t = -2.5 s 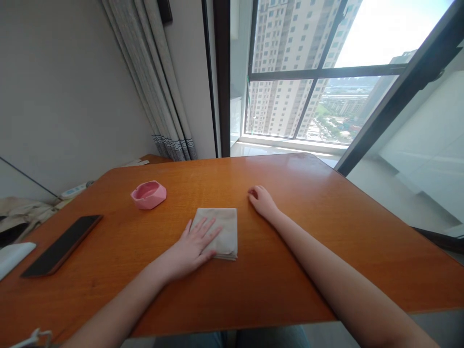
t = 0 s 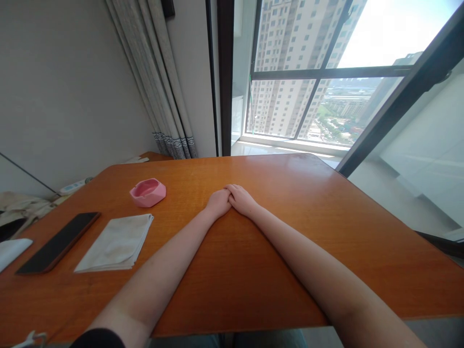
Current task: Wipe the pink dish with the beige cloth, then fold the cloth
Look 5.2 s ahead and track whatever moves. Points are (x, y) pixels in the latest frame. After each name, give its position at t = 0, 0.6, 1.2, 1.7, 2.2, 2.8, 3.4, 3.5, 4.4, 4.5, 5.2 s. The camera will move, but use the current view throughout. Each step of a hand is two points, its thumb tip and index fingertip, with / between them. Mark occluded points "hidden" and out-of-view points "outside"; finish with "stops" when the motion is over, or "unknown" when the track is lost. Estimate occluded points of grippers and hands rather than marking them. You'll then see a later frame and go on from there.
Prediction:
pink dish: (148, 192) (148, 192) (150, 188) (230, 201) (232, 202) (231, 208) (231, 208) (231, 208) (224, 199) stops
beige cloth: (117, 243) (117, 243) (117, 243) (117, 243) (117, 243) (123, 241) (211, 176) (218, 178) (237, 203) stops
left hand: (230, 198)/(233, 194) (224, 190)/(228, 186) (163, 195)/(155, 196) (238, 220)/(234, 216) (236, 223)/(235, 208) (114, 234)/(100, 246) (197, 166)/(195, 164) (201, 168)/(201, 170) (219, 196)/(219, 189) stops
right hand: (230, 194)/(223, 190) (228, 191)/(225, 185) (227, 191)/(225, 185) (254, 169)/(247, 172) (249, 171)/(244, 173) (249, 170)/(240, 180) (225, 167)/(214, 171) (224, 174)/(219, 172) (237, 214)/(232, 211) stops

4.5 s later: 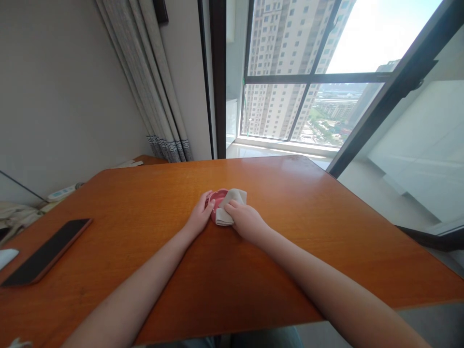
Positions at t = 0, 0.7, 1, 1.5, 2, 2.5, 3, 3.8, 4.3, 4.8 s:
pink dish: (218, 203) (218, 202) (218, 202) (212, 193) stops
left hand: (214, 200)/(214, 192) (215, 200)/(215, 192) (214, 200)/(212, 192) (209, 201)/(205, 186) (207, 200)/(201, 186) (206, 199)/(201, 188) (208, 202)/(203, 187) (211, 199)/(196, 184) (213, 201)/(198, 185) (212, 198)/(207, 190)
right hand: (232, 217)/(227, 215) (233, 216)/(227, 215) (233, 216)/(227, 214) (227, 212)/(221, 210) (224, 213)/(217, 209) (225, 212)/(219, 209) (227, 209)/(224, 209) (227, 209)/(223, 209) (227, 210)/(223, 210) (226, 212)/(220, 210)

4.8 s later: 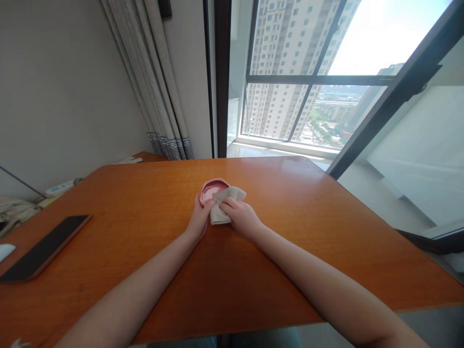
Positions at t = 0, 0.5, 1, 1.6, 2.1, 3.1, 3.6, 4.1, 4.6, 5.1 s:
beige cloth: (227, 205) (226, 209) (226, 213) (222, 214) (226, 213) (224, 212) (217, 218) (228, 202) (216, 215) (225, 217)
left hand: (214, 198)/(209, 189) (214, 198)/(207, 188) (212, 200)/(206, 186) (211, 197)/(199, 184) (207, 197)/(205, 184) (213, 201)/(206, 185) (212, 202)/(206, 188) (216, 202)/(213, 190) (209, 197)/(205, 190) (213, 196)/(204, 186)
right hand: (227, 212)/(222, 209) (223, 212)/(222, 215) (228, 210)/(226, 214) (224, 213)/(222, 213) (229, 209)/(225, 210) (227, 210)/(223, 212) (222, 216)/(218, 216) (234, 205)/(224, 196) (226, 220)/(214, 209) (225, 213)/(222, 212)

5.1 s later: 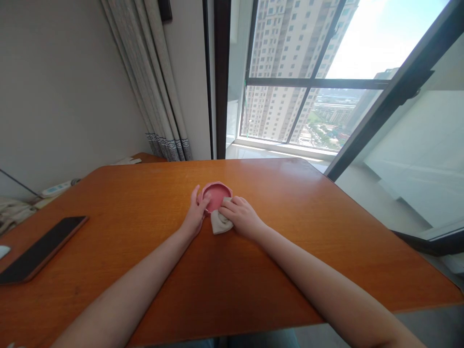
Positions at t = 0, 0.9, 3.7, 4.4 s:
pink dish: (216, 198) (213, 198) (210, 200) (207, 196)
beige cloth: (222, 218) (217, 218) (214, 224) (217, 208)
left hand: (211, 197)/(202, 187) (209, 197)/(206, 196) (202, 195)/(206, 198) (208, 197)/(214, 193)
right hand: (223, 215)/(219, 213) (220, 214)/(217, 211) (214, 222)/(208, 218) (214, 222)/(219, 192)

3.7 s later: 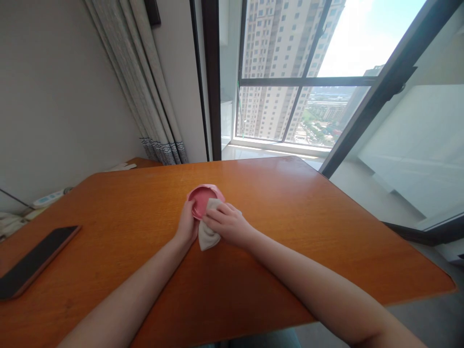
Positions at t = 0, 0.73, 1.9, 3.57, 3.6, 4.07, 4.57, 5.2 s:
pink dish: (204, 202) (201, 199) (215, 204) (214, 202) (215, 202) (207, 202) (211, 207) (206, 204)
beige cloth: (210, 226) (212, 210) (234, 201) (233, 203) (234, 203) (227, 205) stops
left hand: (196, 198)/(201, 200) (202, 200)/(209, 195) (211, 202)/(212, 195) (207, 198)/(207, 191) (208, 199)/(207, 192) (203, 199)/(204, 192) (202, 199)/(204, 195) (196, 197)/(200, 192)
right hand: (209, 225)/(203, 221) (209, 224)/(212, 194) (228, 198)/(223, 185) (228, 198)/(226, 187) (228, 198)/(226, 187) (223, 202)/(220, 191) (223, 201)/(220, 189) (222, 200)/(216, 198)

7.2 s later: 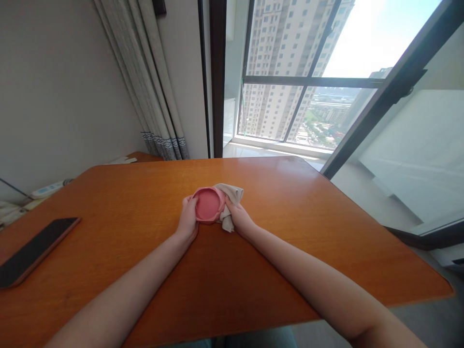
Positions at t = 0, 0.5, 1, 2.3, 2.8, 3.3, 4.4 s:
pink dish: (209, 205) (209, 203) (209, 203) (161, 191) (197, 193) (275, 179) (292, 185)
beige cloth: (230, 203) (230, 204) (231, 205) (219, 210) (217, 220) stops
left hand: (197, 196)/(195, 197) (198, 196)/(198, 193) (198, 195)/(200, 194) (153, 187)/(152, 185) (190, 192)/(191, 186) (223, 236)/(229, 215) (216, 222)/(224, 223)
right hand: (226, 196)/(221, 194) (226, 196)/(220, 194) (227, 196)/(222, 192) (220, 202)/(215, 203) (219, 208)/(227, 182) (289, 176)/(285, 176) (304, 183)/(304, 184)

